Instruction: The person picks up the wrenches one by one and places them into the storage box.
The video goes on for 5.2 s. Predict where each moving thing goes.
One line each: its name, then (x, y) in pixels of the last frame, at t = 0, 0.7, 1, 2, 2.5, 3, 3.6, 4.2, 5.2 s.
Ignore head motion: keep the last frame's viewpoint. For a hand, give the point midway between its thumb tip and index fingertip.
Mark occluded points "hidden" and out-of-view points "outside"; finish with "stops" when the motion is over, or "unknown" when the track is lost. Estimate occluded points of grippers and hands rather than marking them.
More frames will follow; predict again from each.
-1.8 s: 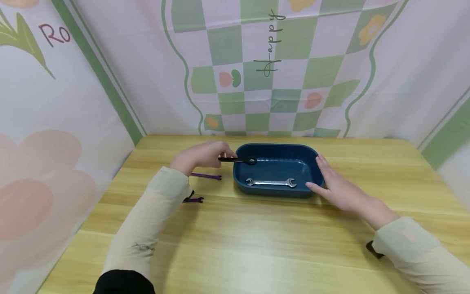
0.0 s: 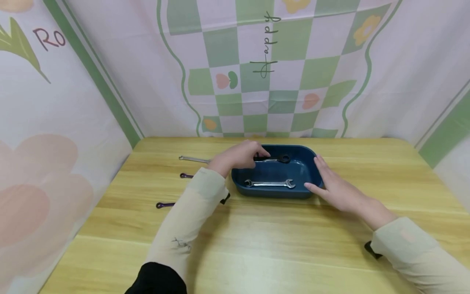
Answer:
black wrench: (263, 158) (272, 155) (277, 154) (282, 165) (281, 172) (282, 174) stops
left hand: (270, 159) (280, 155) (284, 155) (292, 166) (292, 173) (293, 175) (294, 177) (292, 176) (293, 174)

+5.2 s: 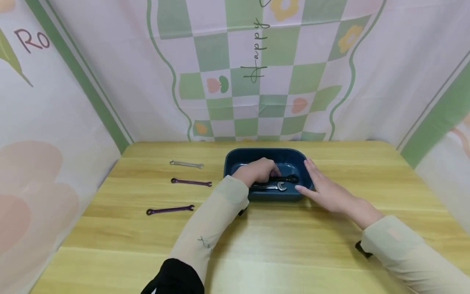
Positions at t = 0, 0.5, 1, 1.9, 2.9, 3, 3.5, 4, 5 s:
left hand: (284, 176) (285, 176) (284, 167) (273, 169) (241, 161) (237, 162) (225, 169) (213, 175) (205, 181)

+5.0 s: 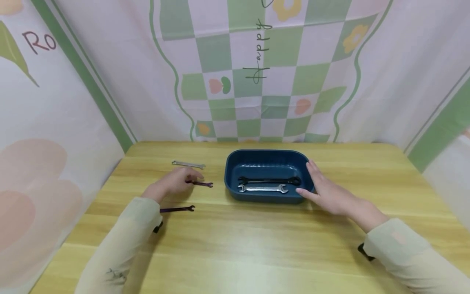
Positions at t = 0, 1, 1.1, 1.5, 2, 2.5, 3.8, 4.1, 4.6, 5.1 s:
small purple wrench: (194, 183) (194, 183) (193, 183) (194, 182) (194, 182) (193, 183) (193, 177) (194, 173) (194, 168) (197, 165)
left hand: (207, 181) (207, 183) (207, 183) (207, 182) (205, 183) (205, 184) (203, 178) (207, 174) (207, 170) (207, 166)

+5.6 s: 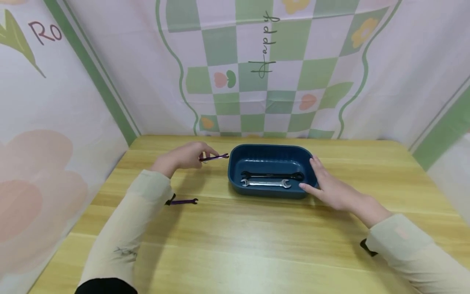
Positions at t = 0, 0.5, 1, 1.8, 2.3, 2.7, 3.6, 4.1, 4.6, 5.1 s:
small purple wrench: (209, 158) (220, 155) (228, 153) (242, 153) (250, 155) (256, 156) (269, 161) (272, 165) (272, 166) (274, 168)
left hand: (218, 160) (229, 157) (237, 155) (249, 155) (257, 156) (263, 158) (276, 163) (280, 166) (282, 167) (283, 169)

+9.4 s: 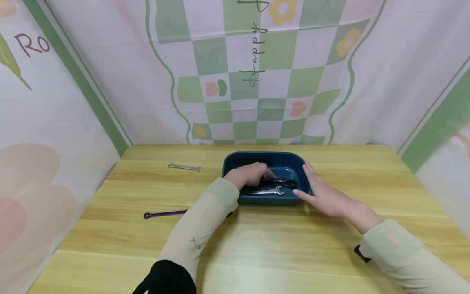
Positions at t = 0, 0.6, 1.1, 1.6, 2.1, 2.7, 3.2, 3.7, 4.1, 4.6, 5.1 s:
left hand: (277, 179) (277, 177) (273, 170) (268, 167) (261, 167) (242, 169) (225, 179) (209, 195) (198, 202) (187, 210) (186, 210)

